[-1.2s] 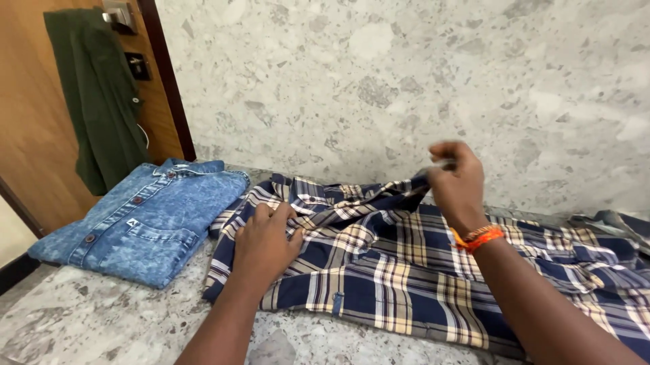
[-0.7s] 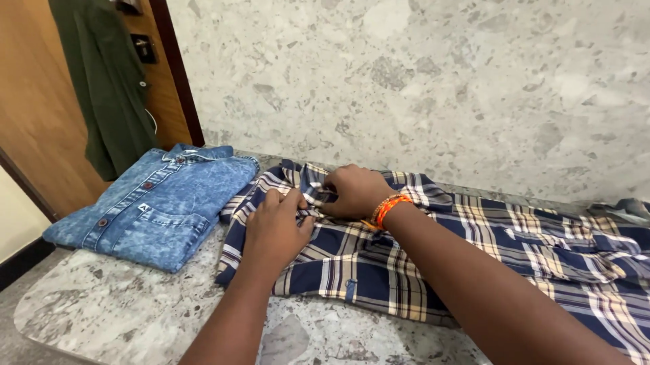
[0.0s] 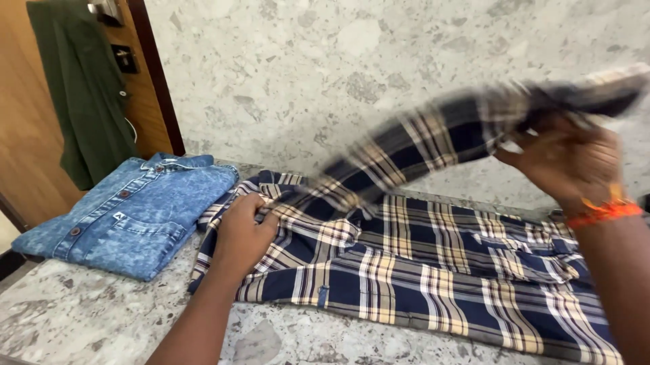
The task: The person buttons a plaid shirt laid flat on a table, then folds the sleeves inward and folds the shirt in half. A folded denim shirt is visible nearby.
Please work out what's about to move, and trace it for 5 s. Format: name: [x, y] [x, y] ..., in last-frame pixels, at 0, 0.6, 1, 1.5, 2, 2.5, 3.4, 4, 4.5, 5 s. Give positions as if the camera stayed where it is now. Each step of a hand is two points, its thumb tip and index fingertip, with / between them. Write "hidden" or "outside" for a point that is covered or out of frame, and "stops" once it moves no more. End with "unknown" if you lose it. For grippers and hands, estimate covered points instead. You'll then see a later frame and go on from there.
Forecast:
left hand: [273, 215]/[262, 208] [258, 239]/[242, 239] [274, 193]/[264, 229] [319, 204]/[308, 214] [319, 221]/[291, 246] [346, 239]/[317, 249] [337, 208]/[322, 209] [362, 285]/[362, 259] [389, 274]/[363, 275] [372, 254]/[359, 219]
right hand: [567, 106]/[562, 125] [493, 248]/[492, 244] [527, 245]/[520, 233] [530, 275]/[536, 244] [556, 253]/[560, 252] [516, 262]/[535, 273] [569, 242]/[564, 248] [529, 254]/[542, 257] [534, 254]/[551, 246] [553, 269]/[561, 256]

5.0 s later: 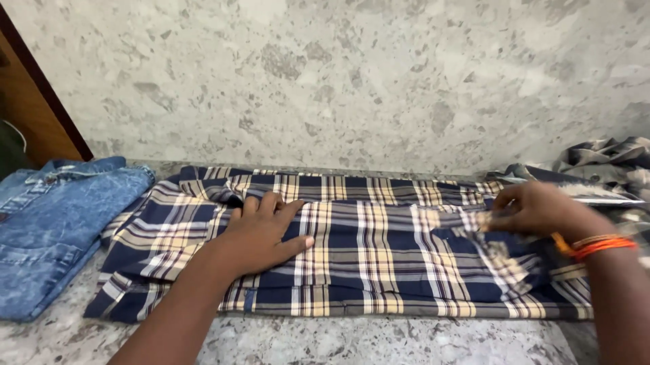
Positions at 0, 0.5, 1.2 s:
left hand: [308, 242]/[296, 206] [286, 213]/[274, 210] [324, 258]/[310, 216]
right hand: [488, 228]/[495, 213] [474, 221]/[496, 217] [348, 254]/[366, 210]

